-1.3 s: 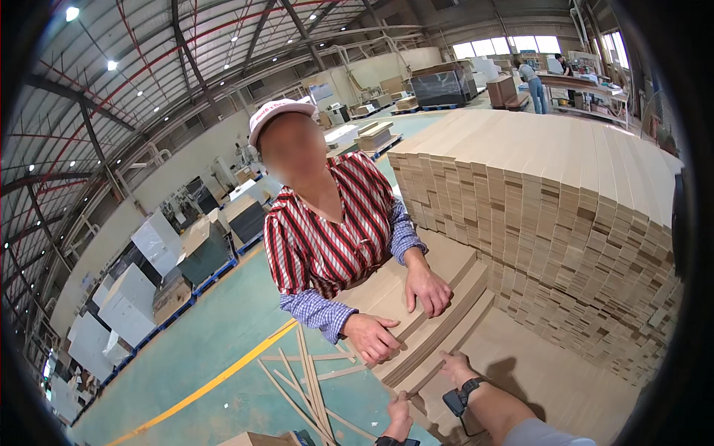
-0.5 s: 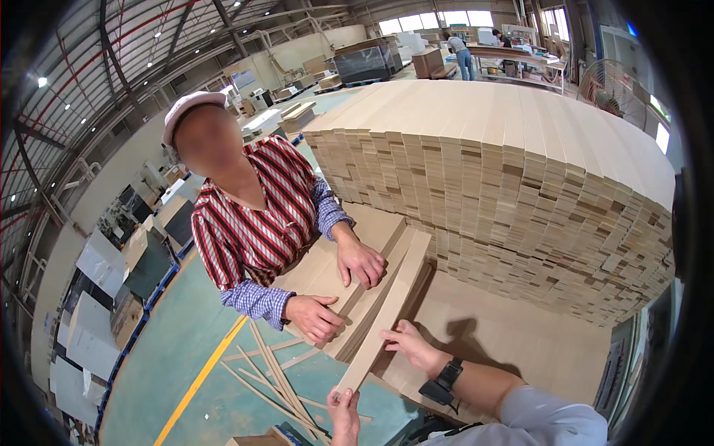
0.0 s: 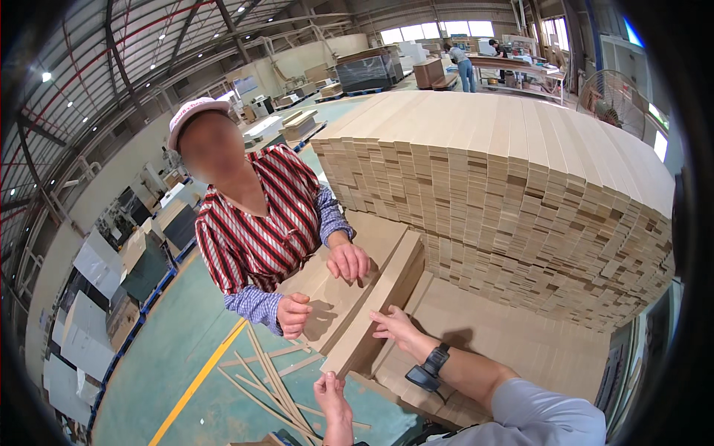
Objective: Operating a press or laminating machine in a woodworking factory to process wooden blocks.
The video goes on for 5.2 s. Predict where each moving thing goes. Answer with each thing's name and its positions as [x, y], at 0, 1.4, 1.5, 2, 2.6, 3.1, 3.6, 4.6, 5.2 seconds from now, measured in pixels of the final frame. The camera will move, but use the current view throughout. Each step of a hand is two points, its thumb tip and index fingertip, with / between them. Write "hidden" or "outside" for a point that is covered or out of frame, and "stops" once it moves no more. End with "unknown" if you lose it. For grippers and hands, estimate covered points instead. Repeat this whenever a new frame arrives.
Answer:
left hand: [331, 375]/[326, 377] [367, 317]/[358, 302] [375, 329]/[367, 312] [385, 355]/[382, 344] [397, 339]/[395, 332] [453, 415]/[456, 397] [456, 417]/[454, 397] stops
right hand: [372, 312]/[376, 314] [413, 340]/[408, 341] [413, 342]/[408, 343] [452, 351]/[446, 355] [571, 348]/[566, 348] [587, 382]/[589, 377] [581, 402]/[585, 398] [569, 427]/[565, 434] [570, 436]/[565, 442]

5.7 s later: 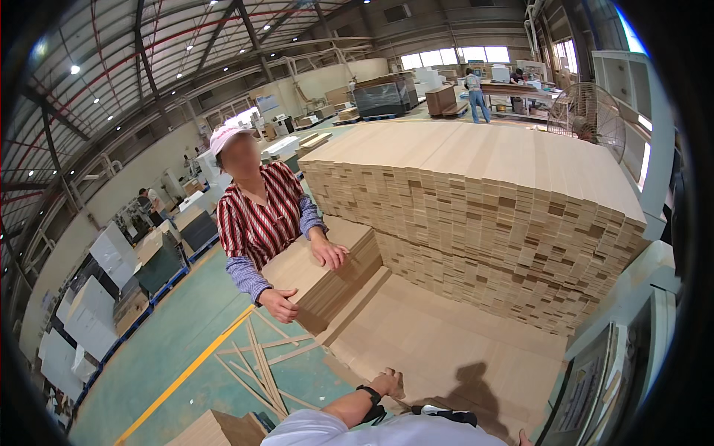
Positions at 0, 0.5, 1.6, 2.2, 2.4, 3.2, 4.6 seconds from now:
left hand: [400, 396]/[398, 375] [400, 396]/[397, 375] [400, 396]/[399, 376] [400, 396]/[397, 374] [400, 397]/[397, 374] [396, 395]/[391, 373] [388, 404]/[389, 384]
right hand: [524, 441]/outside [519, 440]/outside [523, 431]/[518, 436] [524, 430]/[515, 438] [523, 431]/[513, 438] [524, 430]/[515, 437] [517, 415]/[501, 416]

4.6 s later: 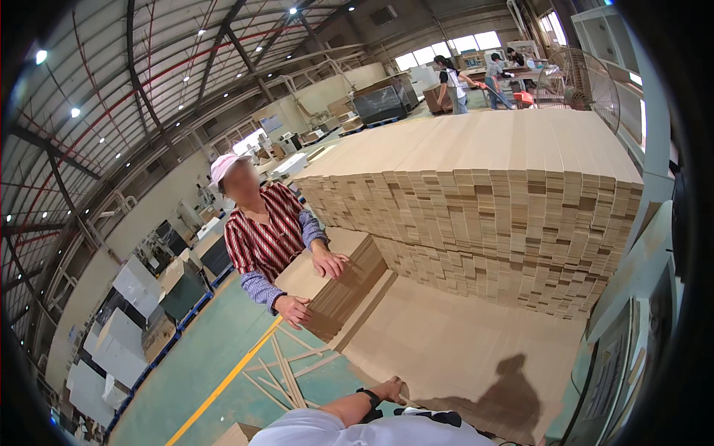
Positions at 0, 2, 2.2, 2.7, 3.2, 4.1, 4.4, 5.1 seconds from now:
left hand: [403, 404]/[404, 384] [408, 407]/[404, 385] [410, 407]/[406, 382] [409, 406]/[407, 382] [410, 405]/[408, 382] [398, 406]/[394, 376] [396, 404]/[393, 378] [431, 385]/[438, 362]
right hand: [538, 407]/[523, 410] [568, 402]/[560, 400] [569, 406]/[561, 404] [558, 406]/[568, 402] [558, 393]/[563, 389] [559, 406]/[557, 404] [563, 427]/[558, 426] [510, 407]/[526, 385]

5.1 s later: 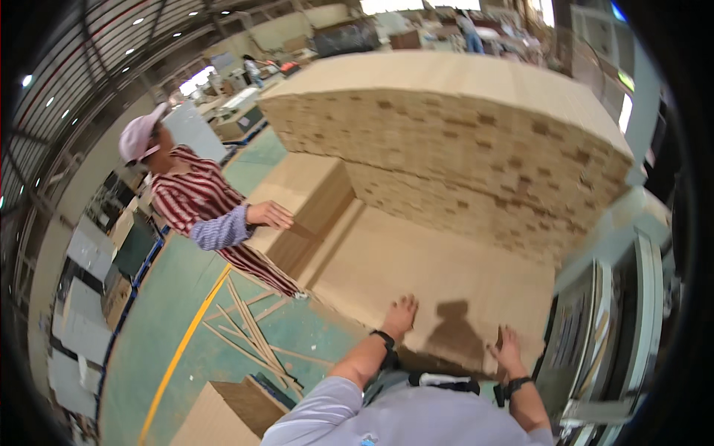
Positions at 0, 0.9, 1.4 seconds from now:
right hand: [490, 349]/[503, 328] [474, 354]/[494, 334] [480, 349]/[489, 337]

